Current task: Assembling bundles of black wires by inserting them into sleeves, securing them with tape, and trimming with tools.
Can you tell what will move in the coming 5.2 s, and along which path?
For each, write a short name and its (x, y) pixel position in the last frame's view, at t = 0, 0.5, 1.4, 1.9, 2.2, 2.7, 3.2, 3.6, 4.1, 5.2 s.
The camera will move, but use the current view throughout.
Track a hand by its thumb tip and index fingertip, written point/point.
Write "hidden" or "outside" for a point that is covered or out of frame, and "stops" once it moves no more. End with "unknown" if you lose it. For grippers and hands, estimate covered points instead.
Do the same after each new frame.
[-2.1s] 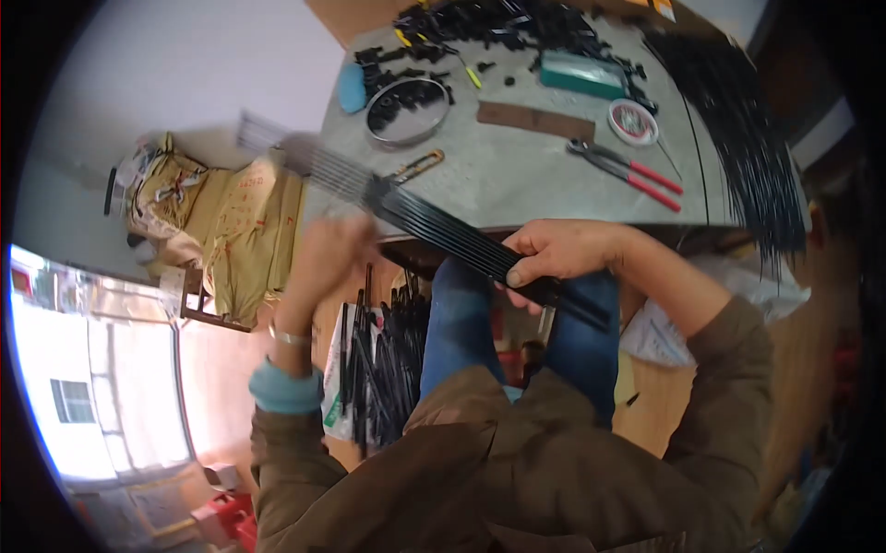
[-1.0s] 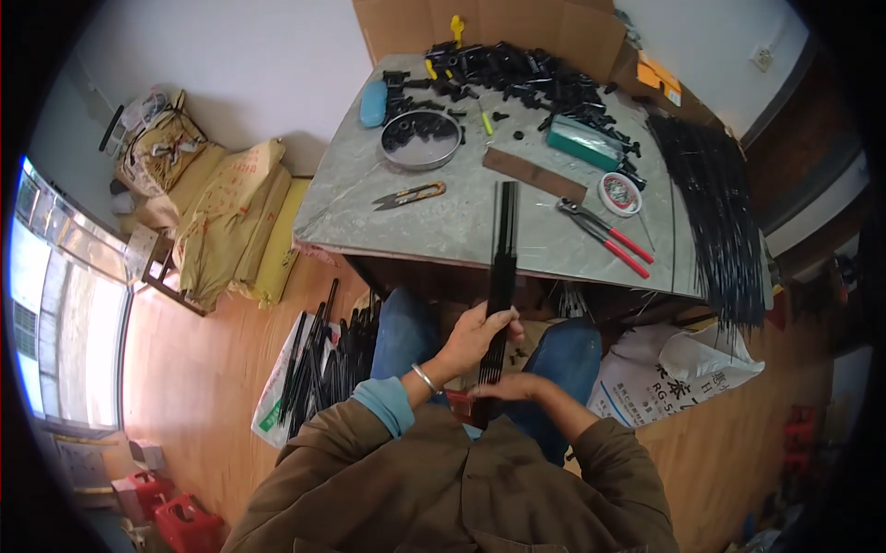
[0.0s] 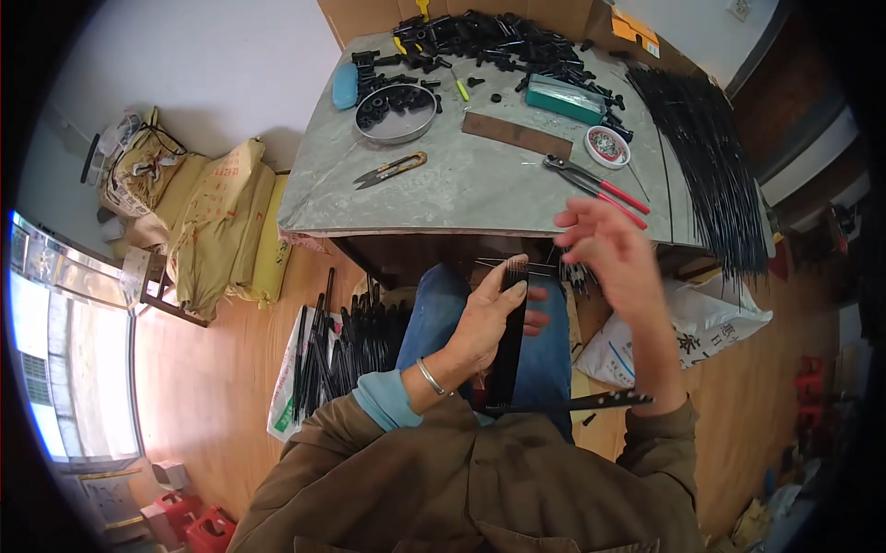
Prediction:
bundle of black rods: (507, 339) (514, 331) (520, 327) (528, 313) (535, 319) (530, 323) (529, 323) (529, 321) (528, 318) (513, 325)
left hand: (525, 283)/(530, 265) (520, 275)/(532, 263) (422, 53)/(415, 62) (448, 68)/(438, 64) (444, 56)/(441, 53) (478, 91)/(467, 79) (447, 71)/(443, 64) (432, 74)/(433, 68) (436, 75)/(442, 65) (506, 192)/(513, 201)
right hand: (589, 252)/(574, 218) (558, 265)/(561, 282) (521, 290)/(507, 286) (530, 286)/(518, 282) stops

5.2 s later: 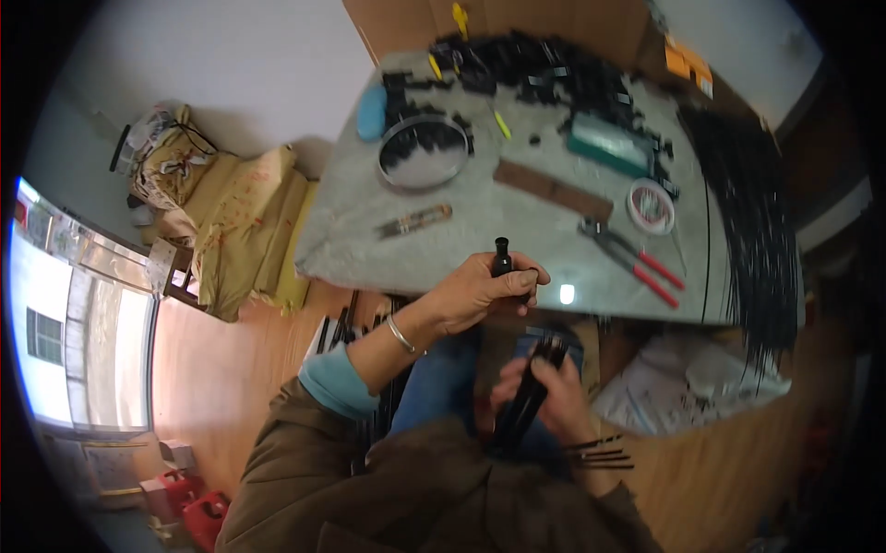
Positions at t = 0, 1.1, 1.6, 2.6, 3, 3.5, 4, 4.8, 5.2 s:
bundle of black rods: (523, 401) (504, 428) (503, 428) (505, 423) (508, 419) (506, 423) (509, 427) (506, 423) (509, 430)
black plastic sleeve: (501, 260) (488, 322) (487, 323) (477, 342) (471, 342) (470, 352) (474, 357) (470, 352) (478, 359)
left hand: (535, 274)/(543, 278) (519, 335)/(531, 327) (521, 338)/(530, 331) (510, 359)/(510, 345) (506, 355)/(510, 340) (507, 362)/(509, 347) (508, 368)/(518, 355) (509, 360)/(515, 350) (516, 373)/(522, 358)
right hand: (538, 360)/(528, 352) (523, 379)/(503, 380) (521, 378)/(509, 375) (511, 376)/(511, 360) (506, 376)/(499, 372) (505, 379)/(496, 374) (511, 385)/(502, 391) stops

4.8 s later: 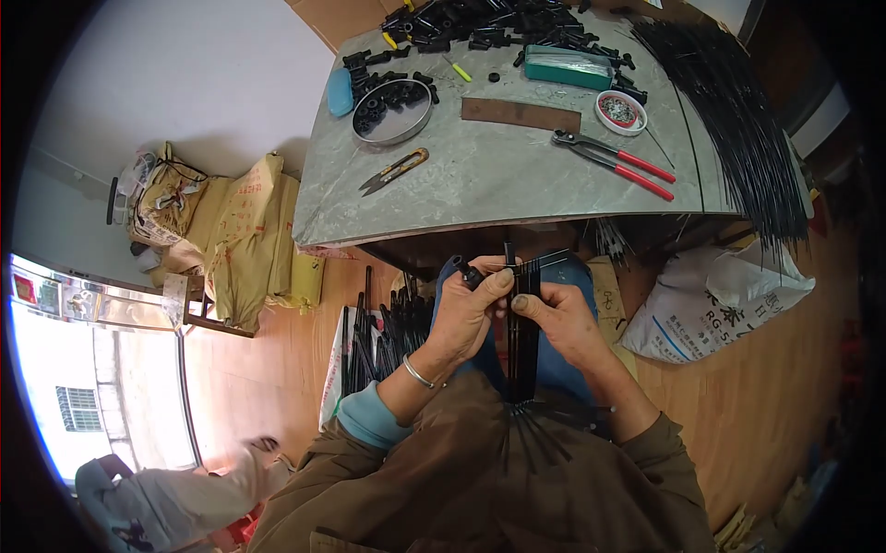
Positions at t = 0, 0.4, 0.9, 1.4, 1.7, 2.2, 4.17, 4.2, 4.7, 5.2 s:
black plastic sleeve: (468, 274) (477, 278) (456, 238) (519, 223) (521, 222) (523, 226) (520, 235) (519, 235) (537, 245) (529, 243)
left hand: (508, 272)/(513, 264) (517, 282)/(522, 270) (460, 212)/(495, 216) (532, 220)/(539, 224) (528, 221)/(541, 219) (523, 226)/(542, 219) (526, 283)/(525, 255) (525, 283)/(524, 255) (531, 296)/(535, 265) (524, 296)/(541, 263)
right hand: (515, 301)/(506, 302) (518, 305)/(512, 306) (521, 290)/(520, 267) (521, 288)/(522, 287) (523, 284)/(524, 283) (525, 283)/(525, 282) (520, 299)/(519, 296) (520, 298)/(518, 296) (536, 304)/(519, 302) (531, 297)/(519, 284)

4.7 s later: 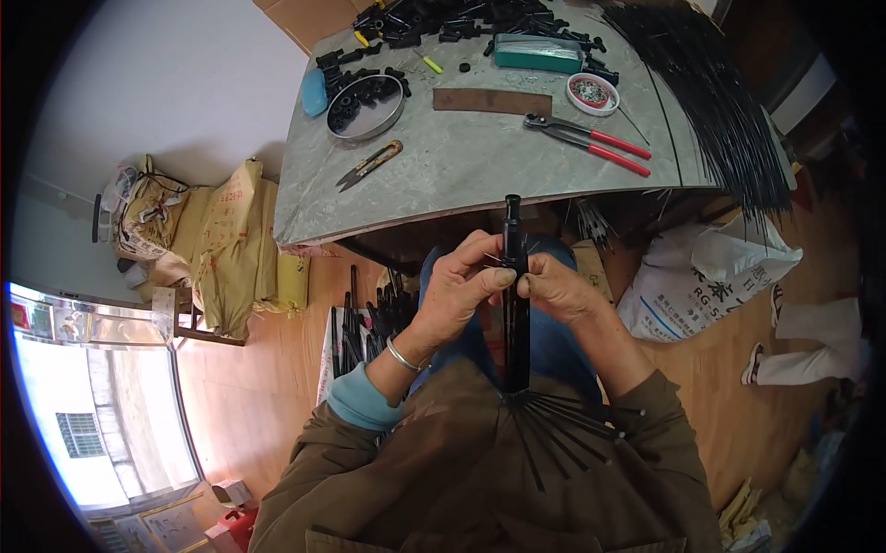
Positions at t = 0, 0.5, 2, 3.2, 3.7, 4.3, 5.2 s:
bundle of black rods: (516, 336) (514, 339) (501, 311) (499, 313) (504, 314) (502, 316) (500, 321)
black plastic sleeve: (512, 227) (504, 225) (501, 210) (493, 207) (501, 210) (498, 209) (494, 216)
left hand: (509, 277)/(512, 247) (502, 277)/(517, 244) (504, 249)/(495, 229) (498, 248)/(487, 230) (497, 251)/(491, 230) (502, 257)/(494, 238) (489, 261)/(487, 236)
right hand: (515, 286)/(499, 285) (508, 278)/(496, 267) (501, 259)/(504, 266) (497, 264)/(509, 266) (506, 269)/(510, 272) (507, 265)/(504, 268) (497, 269)/(497, 275)

